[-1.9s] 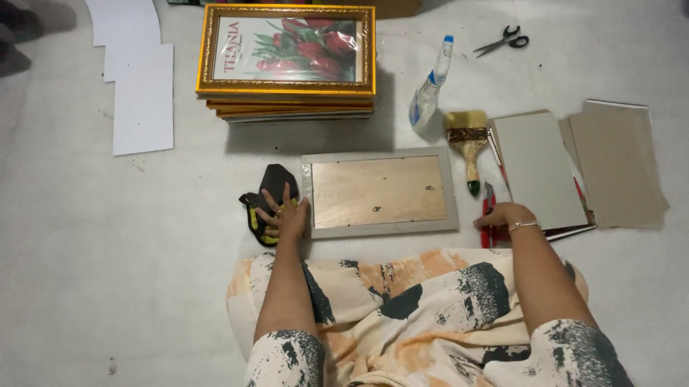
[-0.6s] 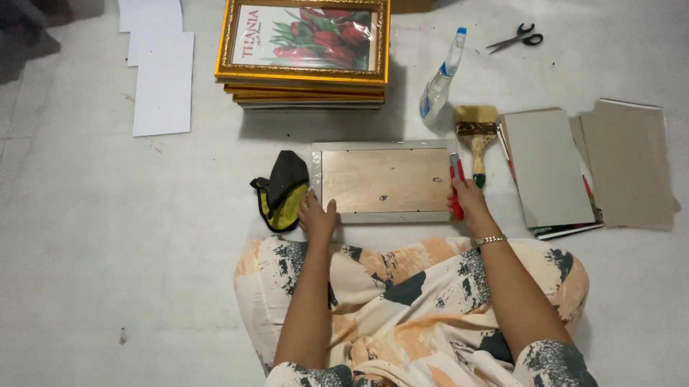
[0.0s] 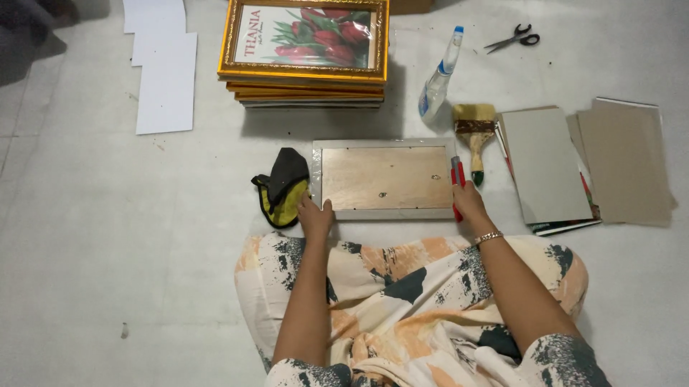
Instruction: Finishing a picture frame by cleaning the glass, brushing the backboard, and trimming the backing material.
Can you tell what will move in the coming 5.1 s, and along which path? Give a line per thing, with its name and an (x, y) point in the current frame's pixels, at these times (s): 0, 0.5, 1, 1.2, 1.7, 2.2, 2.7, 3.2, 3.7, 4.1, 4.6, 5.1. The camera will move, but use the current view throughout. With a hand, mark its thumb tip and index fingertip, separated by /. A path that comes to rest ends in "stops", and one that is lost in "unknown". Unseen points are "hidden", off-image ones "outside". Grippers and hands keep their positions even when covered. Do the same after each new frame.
red utility knife: (459, 189) (457, 188) (438, 190) (444, 187) (444, 205) (438, 204) (438, 202) (438, 204) (439, 204) (432, 205) (426, 210) (397, 206)
left hand: (329, 202)/(306, 193) (336, 205)/(311, 189) (379, 223)/(376, 200) (388, 234)/(388, 208) (384, 232)/(388, 216) (384, 228)/(386, 221) (385, 230)/(386, 222) (388, 235)/(395, 217) (388, 235)/(395, 217) (387, 235)/(394, 217) (354, 224)/(360, 204) (348, 221)/(355, 211)
right hand: (454, 187)/(460, 187) (450, 186)/(455, 188) (439, 187)/(438, 182) (443, 190)/(440, 182) (443, 207)/(442, 202) (436, 208)/(435, 202) (437, 206)/(436, 199) (436, 207)/(436, 200) (440, 208)/(439, 200) (432, 211)/(431, 204) (430, 210)/(426, 211) (403, 209)/(397, 204)

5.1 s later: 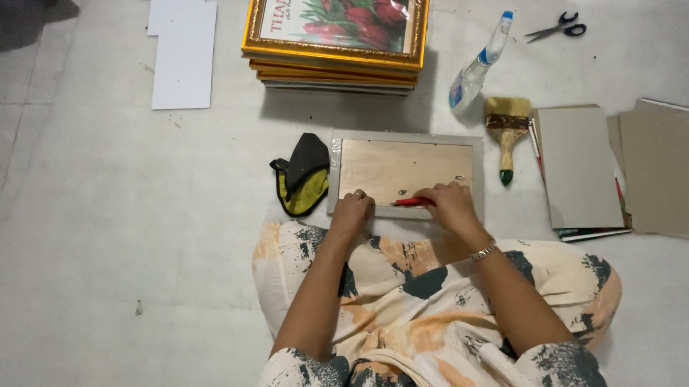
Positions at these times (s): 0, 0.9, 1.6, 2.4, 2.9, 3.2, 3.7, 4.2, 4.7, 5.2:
red utility knife: (418, 201) (395, 202) (399, 201) (398, 200) (379, 206) (382, 183) (357, 170) (371, 163) (385, 155) (387, 149)
left hand: (365, 213)/(372, 203) (369, 211)/(372, 205) (369, 208)/(372, 202) (369, 208)/(372, 204) (364, 204)/(367, 200) (345, 189)/(336, 169) (345, 188)/(339, 163) (320, 162)/(321, 170) (348, 187)/(339, 163) (362, 192)/(348, 163)
right hand: (424, 205)/(418, 199) (403, 210)/(393, 200) (408, 208)/(399, 199) (406, 207)/(396, 198) (387, 210)/(382, 207) (387, 190)/(386, 180) (358, 175)/(360, 171) (322, 163)/(328, 170) (387, 149)/(383, 144) (386, 153)/(383, 141)

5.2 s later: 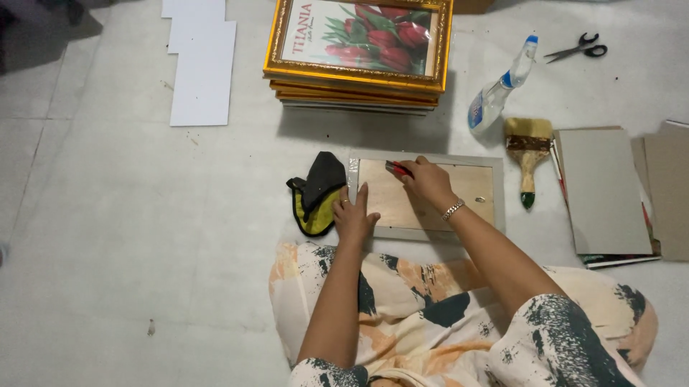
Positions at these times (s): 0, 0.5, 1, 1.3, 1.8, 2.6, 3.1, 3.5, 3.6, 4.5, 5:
red utility knife: (405, 172) (403, 159) (449, 161) (481, 175) (475, 167) (497, 220) (487, 227) (497, 225) (502, 225) (510, 212) (499, 207)
left hand: (379, 215)/(365, 185) (379, 216)/(365, 184) (377, 215)/(364, 184) (377, 215)/(365, 184) (377, 216)/(364, 184) (377, 215)/(364, 185) (377, 217)/(363, 187) (377, 216)/(364, 186) (377, 216)/(363, 186) (393, 209)/(389, 188) (470, 209)/(478, 194)
right hand: (404, 177)/(401, 164) (407, 162)/(411, 160) (445, 168)/(443, 154) (478, 182)/(474, 169) (473, 170)/(466, 165) (480, 220)/(491, 202) (480, 224)/(489, 213) (492, 215)/(494, 209) (497, 212)/(500, 209) (502, 211)/(515, 195) (494, 202)/(496, 199)

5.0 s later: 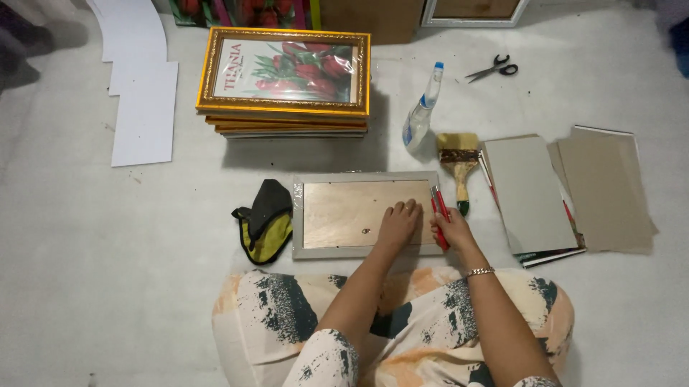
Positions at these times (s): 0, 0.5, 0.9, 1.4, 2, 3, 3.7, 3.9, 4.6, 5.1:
red utility knife: (440, 217) (442, 216) (444, 213) (447, 211) (452, 215) (443, 237) (446, 232) (446, 229) hidden hidden
left hand: (413, 221)/(419, 207) (418, 213)/(424, 206) (423, 209)/(427, 204) (424, 206)/(427, 205) (422, 215)/(420, 205) (423, 264)/(423, 236) (425, 246)/(440, 224) (421, 238)/(438, 218) (416, 236)/(431, 205) (415, 233)/(428, 204)
right hand: (435, 213)/(437, 210) (428, 225)/(431, 219) (428, 219)/(433, 214) (434, 215)/(442, 212) (444, 213)/(452, 210) (439, 243)/(446, 228) (447, 238)/(449, 232) (448, 228)/(448, 228) (438, 221)/(444, 233) (439, 220)/(444, 229)

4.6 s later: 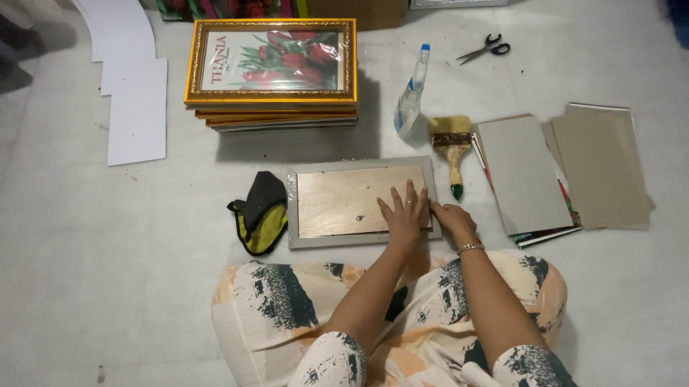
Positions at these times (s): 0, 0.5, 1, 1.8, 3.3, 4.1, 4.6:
wooden backboard: (364, 201) (366, 199) (367, 199) (366, 199) (389, 191) (307, 168) (305, 136)
left hand: (410, 220)/(424, 188) (408, 217)/(421, 188) (408, 215)/(422, 186) (432, 254)/(434, 218) (395, 225)/(390, 220) (313, 166)/(314, 172) (316, 145)/(316, 148)
right hand: (431, 204)/(438, 216) (432, 203)/(438, 212) (430, 200)/(436, 207) (434, 201)/(437, 210) (472, 171)/(452, 171) (436, 184)/(432, 185) (443, 186)/(441, 188)

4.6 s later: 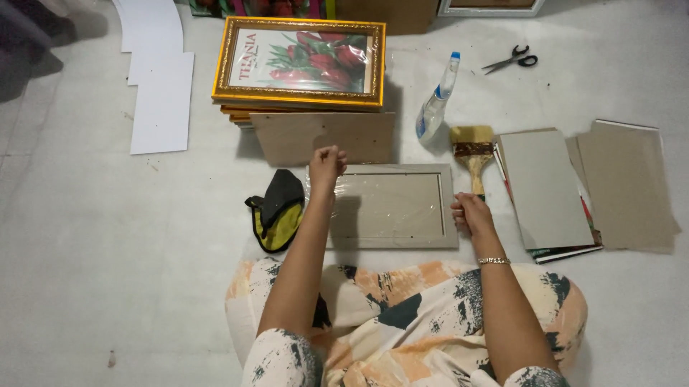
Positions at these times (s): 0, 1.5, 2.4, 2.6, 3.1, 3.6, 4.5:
clear plastic film: (377, 201) (353, 204) (272, 209) (277, 203) (270, 211) stops
left hand: (334, 147)/(334, 151) (375, 236)/(383, 213) (246, 214)/(209, 230) (312, 202)/(292, 181) (349, 237)/(328, 215) (348, 239)/(327, 216) (350, 235)/(329, 209)
right hand: (460, 194)/(458, 196) (401, 224)/(384, 218) (427, 222)/(435, 212) (419, 226)/(431, 211) (423, 220)/(430, 212) (439, 206)/(437, 207) (429, 207)/(441, 195)

